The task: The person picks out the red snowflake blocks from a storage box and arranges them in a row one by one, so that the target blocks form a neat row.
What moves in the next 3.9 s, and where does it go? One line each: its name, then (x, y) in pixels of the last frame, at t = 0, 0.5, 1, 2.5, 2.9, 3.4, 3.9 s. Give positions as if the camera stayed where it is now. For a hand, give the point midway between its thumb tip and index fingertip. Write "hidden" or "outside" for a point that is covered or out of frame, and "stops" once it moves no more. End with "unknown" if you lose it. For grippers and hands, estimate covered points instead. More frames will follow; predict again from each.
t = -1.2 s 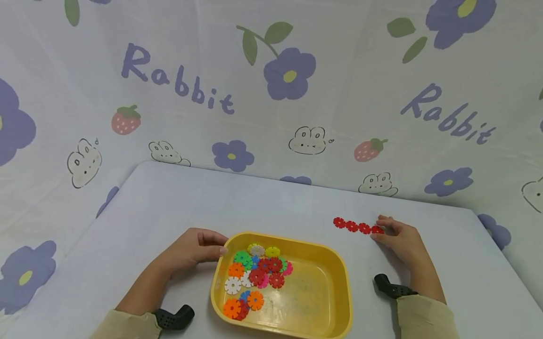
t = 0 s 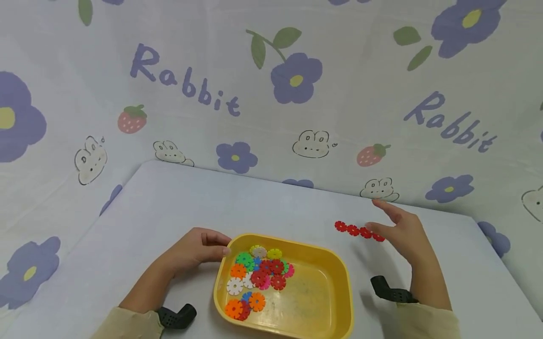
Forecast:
red snowflake block: (259, 279) (259, 279) (259, 279) (256, 282) (250, 272) (249, 270) (252, 255)
right hand: (364, 206) (289, 239) (263, 269) (259, 271) (253, 265) (252, 264) (253, 249)

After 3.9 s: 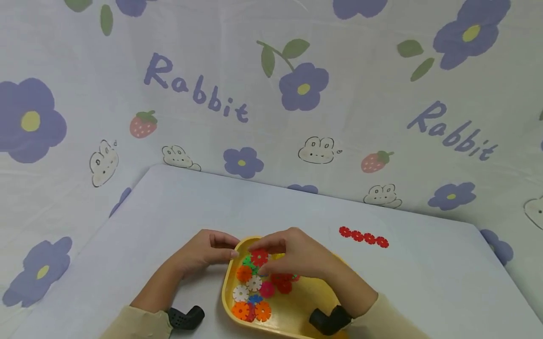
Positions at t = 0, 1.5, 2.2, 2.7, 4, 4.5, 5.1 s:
red snowflake block: (260, 257) (334, 228) stops
right hand: (261, 251) (327, 222) (328, 222) (329, 206) (289, 270) stops

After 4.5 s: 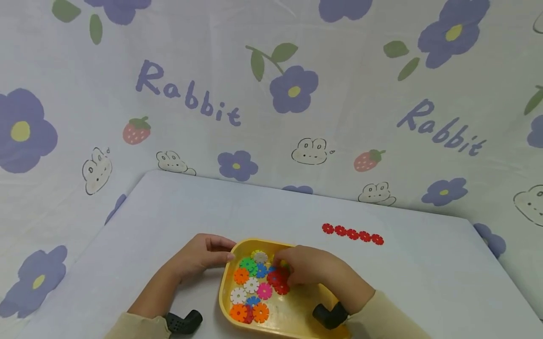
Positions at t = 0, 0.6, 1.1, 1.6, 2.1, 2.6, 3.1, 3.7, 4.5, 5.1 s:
red snowflake block: (283, 273) (278, 278) (273, 274) (270, 270) (270, 269) (275, 254) (325, 228) (374, 216) (392, 240) (390, 241)
right hand: (285, 268) (285, 272) (271, 267) (269, 265) (270, 263) (275, 248) (317, 222) (363, 211) (383, 232) (384, 232)

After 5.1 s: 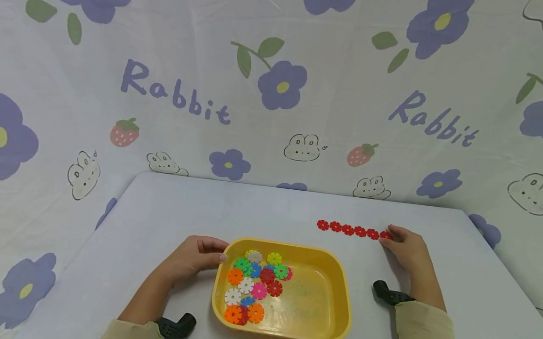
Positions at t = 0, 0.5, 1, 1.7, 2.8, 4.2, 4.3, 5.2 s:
right hand: (379, 227) (380, 229) (380, 228) (381, 225) (302, 213) (269, 269) (268, 270) (264, 277)

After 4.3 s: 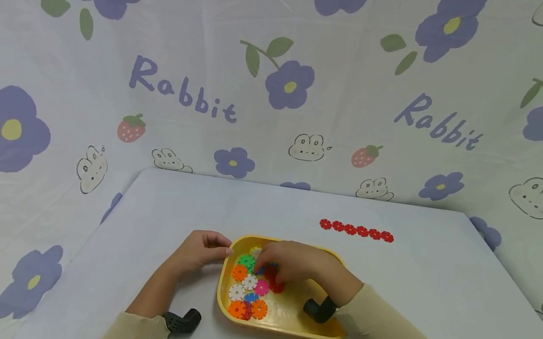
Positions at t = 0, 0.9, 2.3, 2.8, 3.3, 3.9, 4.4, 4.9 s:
red snowflake block: (271, 274) (265, 281) (257, 288) (254, 279) (298, 241) (367, 214) (404, 233) (401, 237)
right hand: (271, 268) (267, 275) (260, 280) (259, 270) (298, 236) (361, 209) (394, 225) (392, 229)

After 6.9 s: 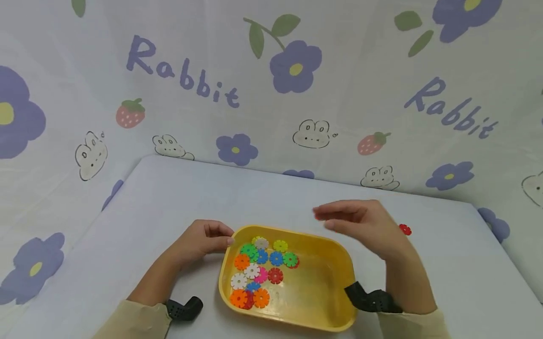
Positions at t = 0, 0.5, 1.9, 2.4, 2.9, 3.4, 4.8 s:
red snowflake block: (275, 276) (274, 275) (264, 275) (261, 271) (273, 238) (324, 193) (318, 212)
right hand: (322, 215) (277, 264) (266, 269) (263, 264) (274, 235) (319, 193) (315, 208)

